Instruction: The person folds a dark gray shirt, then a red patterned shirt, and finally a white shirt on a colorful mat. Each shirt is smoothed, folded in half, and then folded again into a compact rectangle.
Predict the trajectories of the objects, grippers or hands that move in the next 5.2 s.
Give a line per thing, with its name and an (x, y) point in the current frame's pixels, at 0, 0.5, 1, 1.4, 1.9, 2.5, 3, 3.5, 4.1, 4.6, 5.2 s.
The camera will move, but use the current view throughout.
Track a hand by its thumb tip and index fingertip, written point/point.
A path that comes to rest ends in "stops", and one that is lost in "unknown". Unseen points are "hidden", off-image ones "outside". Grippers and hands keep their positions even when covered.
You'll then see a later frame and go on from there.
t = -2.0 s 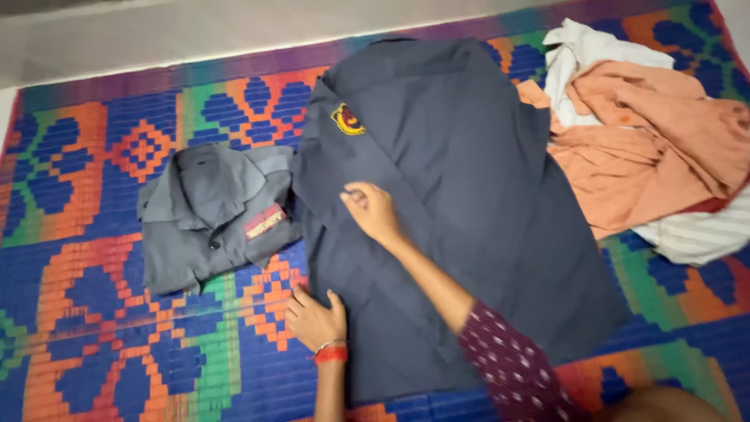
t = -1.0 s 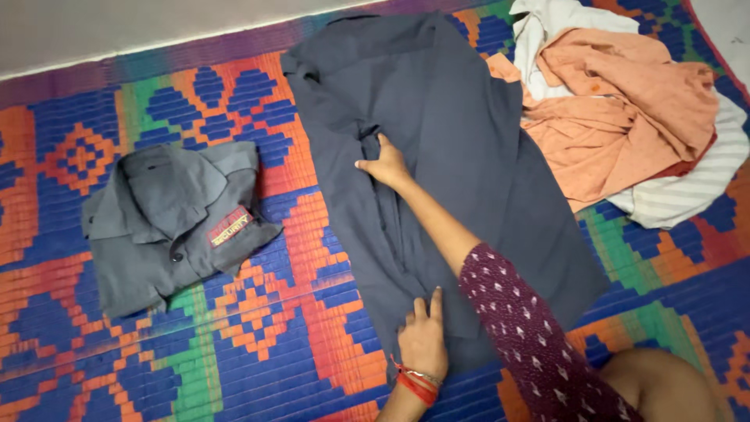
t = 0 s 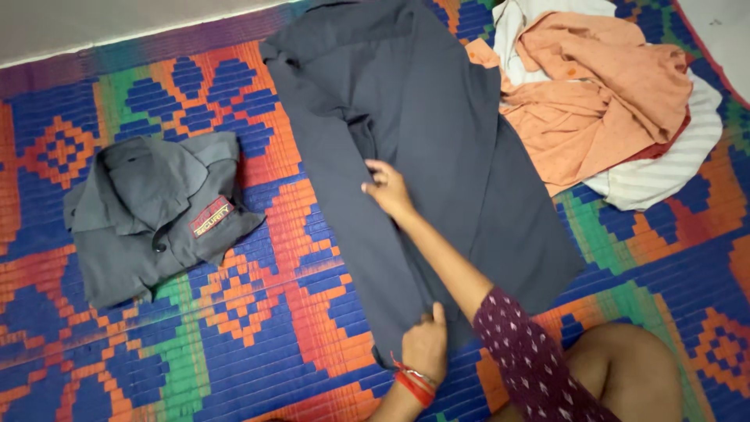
dark gray uniform shirt: (420, 178) (417, 182) (411, 171) (404, 173) (404, 174) (409, 180) (398, 173) stops
left hand: (430, 335)/(432, 311) (435, 336)/(451, 311) (521, 164)/(485, 148) (481, 115)/(463, 116) (398, 144)/(379, 142) (410, 180)/(390, 155) (452, 259)/(451, 231) (428, 279)/(407, 250) (410, 291)/(382, 264) (412, 288)/(389, 259) (504, 311)/(496, 269)
right hand: (362, 191)/(367, 166) (500, 209)/(518, 180) (504, 255)/(508, 207) (503, 268)/(495, 221) (476, 303)/(460, 252) (481, 324)/(457, 271) (476, 298)/(460, 273) (459, 249)/(464, 218) (341, 189)/(340, 158) (359, 165)/(358, 138) (486, 267)/(478, 234)

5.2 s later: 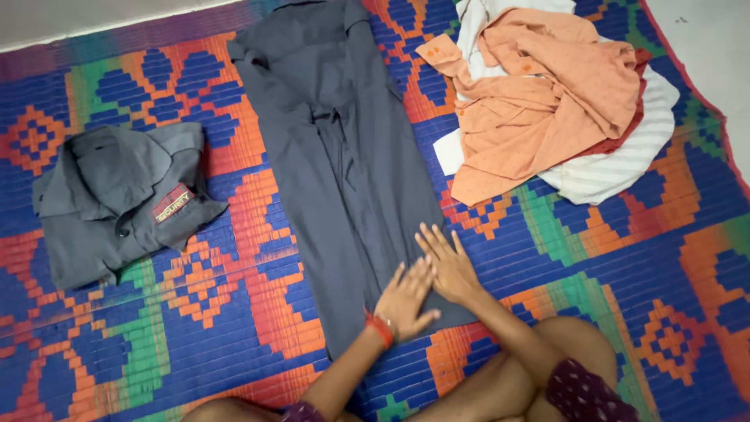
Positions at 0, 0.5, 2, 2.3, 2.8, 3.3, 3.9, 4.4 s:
dark gray uniform shirt: (349, 173) (349, 173) (334, 123) (332, 113) (332, 108) (330, 111) (333, 107) (335, 106)
left hand: (437, 312)/(432, 270) (327, 338)/(364, 311) (268, 119)/(268, 117) (294, 109)/(274, 114) (301, 123)/(285, 115) (317, 123)/(292, 121) (306, 112)/(323, 101) (328, 89)/(328, 85)
right hand: (426, 268)/(418, 236) (465, 270)/(425, 272) (399, 113)/(404, 104) stops

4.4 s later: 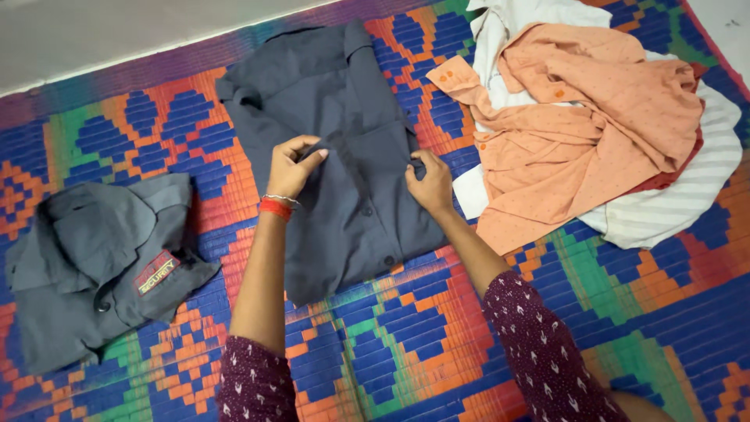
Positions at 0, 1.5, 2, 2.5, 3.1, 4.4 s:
left hand: (328, 151)/(328, 145) (326, 251)/(299, 227) (329, 249)/(300, 226) (325, 246)/(299, 223) (332, 249)/(299, 224) (295, 275)/(280, 253)
right hand: (410, 165)/(414, 156) (416, 224)/(437, 193) (396, 236)/(402, 200) (413, 259)/(418, 224) (434, 257)/(430, 227) (429, 265)/(428, 250)

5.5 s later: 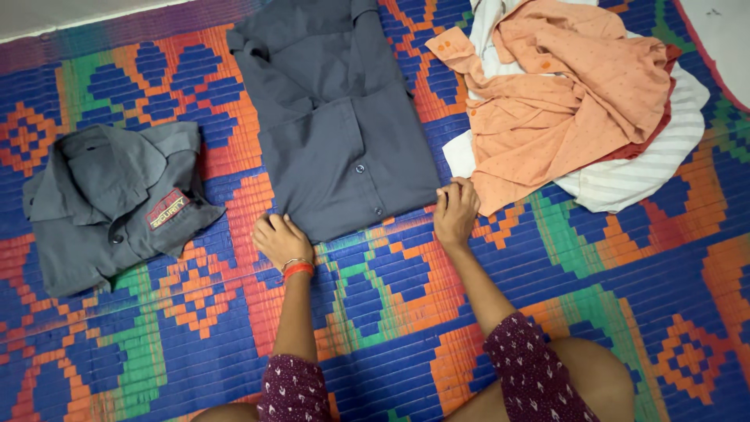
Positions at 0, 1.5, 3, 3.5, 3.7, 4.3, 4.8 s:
left hand: (285, 213)/(278, 216) (351, 205)/(330, 180) (344, 208)/(328, 183) (344, 205)/(325, 182) (343, 206)/(325, 182) (345, 206)/(325, 182) (319, 222)/(299, 195)
right hand: (438, 189)/(444, 188) (434, 192)/(448, 174) (406, 85)/(410, 78) (388, 137)/(403, 110) (398, 154)/(411, 125) (414, 190)/(419, 165) (416, 189)/(420, 166)

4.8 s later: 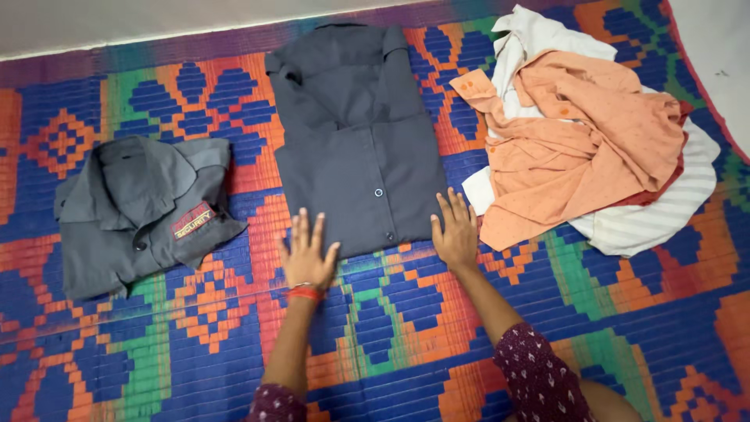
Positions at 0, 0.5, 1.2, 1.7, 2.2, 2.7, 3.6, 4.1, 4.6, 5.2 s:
dark gray uniform shirt: (356, 143) (358, 148) (362, 157) (394, 245) (380, 219) (379, 207) (384, 218) (496, 201) (395, 242) (387, 232)
left hand: (335, 242)/(318, 213) (333, 266)/(323, 233) (318, 271)/(322, 250) (319, 330)/(327, 324) (291, 192)/(284, 201) (299, 195)/(296, 193) (316, 216)/(311, 213) (328, 220)/(339, 215) (299, 225)/(299, 224) (310, 200)/(297, 199)
right hand: (433, 217)/(440, 194) (435, 225)/(446, 199) (443, 240)/(435, 226) (513, 290)/(497, 278) (446, 161)/(449, 164) (446, 186)/(454, 176) (448, 204)/(442, 206) (542, 194)/(523, 162) (361, 269)/(363, 247) (456, 218)/(473, 203)

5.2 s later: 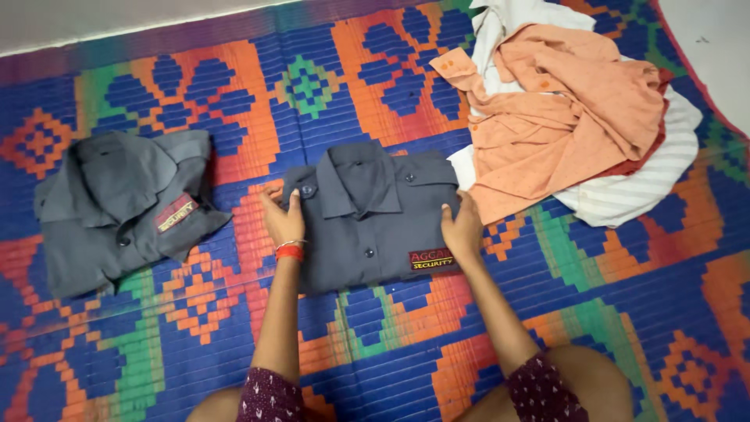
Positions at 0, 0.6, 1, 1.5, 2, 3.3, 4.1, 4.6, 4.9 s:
dark gray uniform shirt: (375, 220) (369, 211) (369, 211) (369, 211) (369, 211) (369, 211) (368, 206) (385, 223) (378, 223)
left hand: (295, 192)/(282, 191) (295, 190)/(273, 187) (338, 207)/(314, 180) (322, 205)/(297, 183) (318, 201)/(293, 182) (304, 199)/(283, 182) (291, 197)/(273, 193) (328, 215)/(313, 217) (314, 225)/(306, 205)
right hand: (444, 202)/(460, 186) (420, 181)/(429, 163) (410, 196)/(420, 169) (419, 193)/(424, 169) (401, 203)/(405, 175) (405, 198)/(431, 173) (422, 193)/(450, 171) (445, 217)/(448, 207) (436, 223)/(439, 198)

